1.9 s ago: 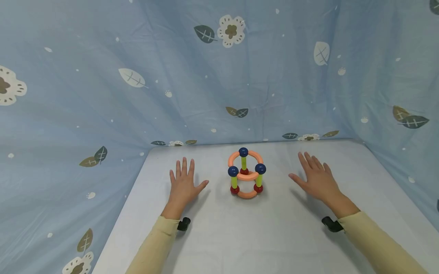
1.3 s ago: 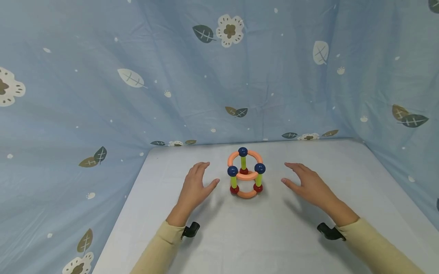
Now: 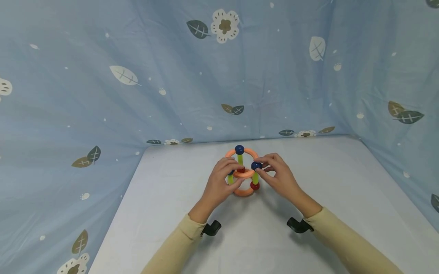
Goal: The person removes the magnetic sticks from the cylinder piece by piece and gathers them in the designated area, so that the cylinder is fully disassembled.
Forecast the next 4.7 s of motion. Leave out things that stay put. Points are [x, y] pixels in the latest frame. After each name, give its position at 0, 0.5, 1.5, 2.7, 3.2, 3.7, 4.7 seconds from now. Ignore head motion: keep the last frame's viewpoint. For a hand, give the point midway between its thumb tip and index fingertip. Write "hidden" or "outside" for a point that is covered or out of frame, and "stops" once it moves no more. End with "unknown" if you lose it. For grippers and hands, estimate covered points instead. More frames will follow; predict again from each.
curved orange magnetic stick: [244, 175] [245, 175] [245, 175] [237, 178] stops
left hand: [243, 175] [245, 178] [245, 179] [244, 177] [236, 169] [218, 167] [227, 188]
right hand: [255, 168] [254, 168] [254, 168] [254, 167] [257, 165] [263, 171] [258, 186]

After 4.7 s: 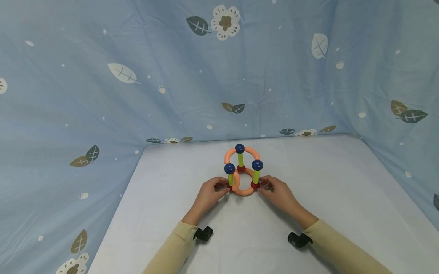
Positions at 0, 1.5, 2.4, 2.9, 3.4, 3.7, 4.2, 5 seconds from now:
curved orange magnetic stick: [237, 180] [254, 180] stops
dark blue magnetic ball: [230, 168] [243, 176] stops
curved orange magnetic stick: [228, 155] [230, 168] [231, 169] stops
left hand: [227, 187] [240, 195] [239, 195] [230, 186] [226, 173] [234, 173] [245, 177] [247, 178]
right hand: [258, 186] [259, 176] [261, 176] [263, 177] [258, 178] [254, 179] stops

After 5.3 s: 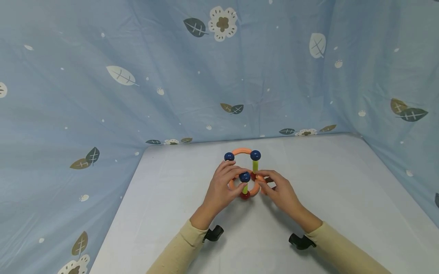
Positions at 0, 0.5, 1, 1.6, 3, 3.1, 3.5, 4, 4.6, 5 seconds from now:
curved orange magnetic stick: [261, 180] [286, 181] [301, 181] [306, 182] hidden hidden [308, 183] stops
left hand: [246, 179] [246, 179] [246, 179] [246, 179] [241, 174] [239, 173] [235, 170] [236, 173] stops
right hand: [257, 179] [283, 182] [298, 181] [304, 183] [288, 182] [284, 182] [267, 182] [248, 179] [242, 180] [242, 179]

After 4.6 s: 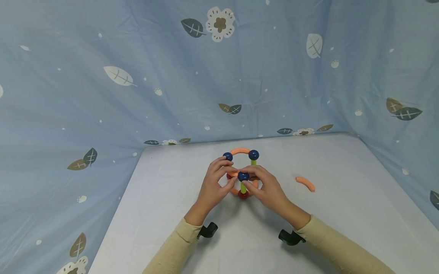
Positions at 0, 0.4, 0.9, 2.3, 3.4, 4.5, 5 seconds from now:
left hand: [235, 176] [235, 176] [236, 177] [234, 173] [228, 163] [227, 162] [225, 165]

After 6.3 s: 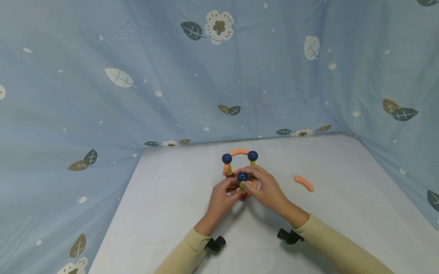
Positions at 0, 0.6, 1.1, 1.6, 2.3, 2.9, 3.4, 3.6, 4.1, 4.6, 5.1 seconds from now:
dark blue magnetic ball: [242, 177] [242, 176] [253, 173] [268, 169] [271, 157] stops
right hand: [239, 179] [240, 178] [252, 175] [267, 169] [270, 158] [271, 157] [271, 157] [271, 157] [267, 156] [254, 156] [252, 156]

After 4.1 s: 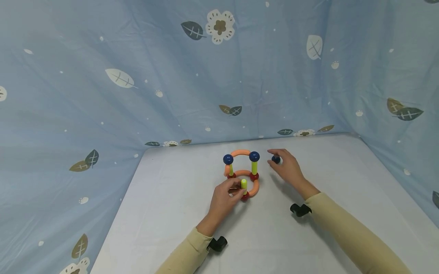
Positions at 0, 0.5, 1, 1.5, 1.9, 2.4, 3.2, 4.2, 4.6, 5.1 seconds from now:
right hand: [268, 157] [256, 156] [253, 156] [251, 155] [252, 155] [253, 155] [254, 155] [258, 181] [251, 194] [246, 196]

